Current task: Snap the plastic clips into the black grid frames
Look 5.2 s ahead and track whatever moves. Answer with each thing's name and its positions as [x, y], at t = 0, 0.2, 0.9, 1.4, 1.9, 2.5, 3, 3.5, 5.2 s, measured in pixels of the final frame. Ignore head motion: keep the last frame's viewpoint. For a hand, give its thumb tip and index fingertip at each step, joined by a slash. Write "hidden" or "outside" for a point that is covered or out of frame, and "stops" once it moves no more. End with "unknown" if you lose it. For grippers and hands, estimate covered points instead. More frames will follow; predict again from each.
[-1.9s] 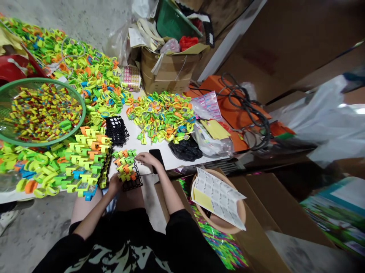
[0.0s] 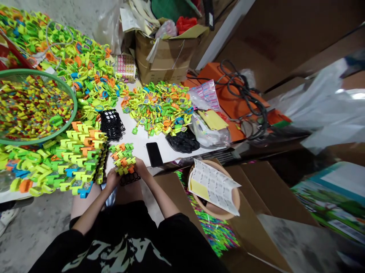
orange plastic clip: hidden hidden hidden [149, 136] [143, 167] [135, 169] [134, 169] [133, 168] hidden
right hand: [129, 162]/[127, 165] [129, 162]/[127, 164] [146, 134]/[149, 132] [149, 140]/[151, 137] [133, 165]/[134, 166] [134, 167]/[132, 168] [134, 169]/[129, 168] [133, 168]/[129, 168] [139, 124]/[139, 121]

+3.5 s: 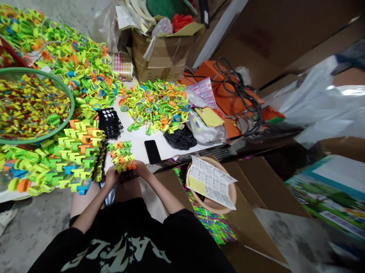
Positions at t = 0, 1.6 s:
right hand: [131, 166]/[127, 166] [137, 123]/[137, 119]

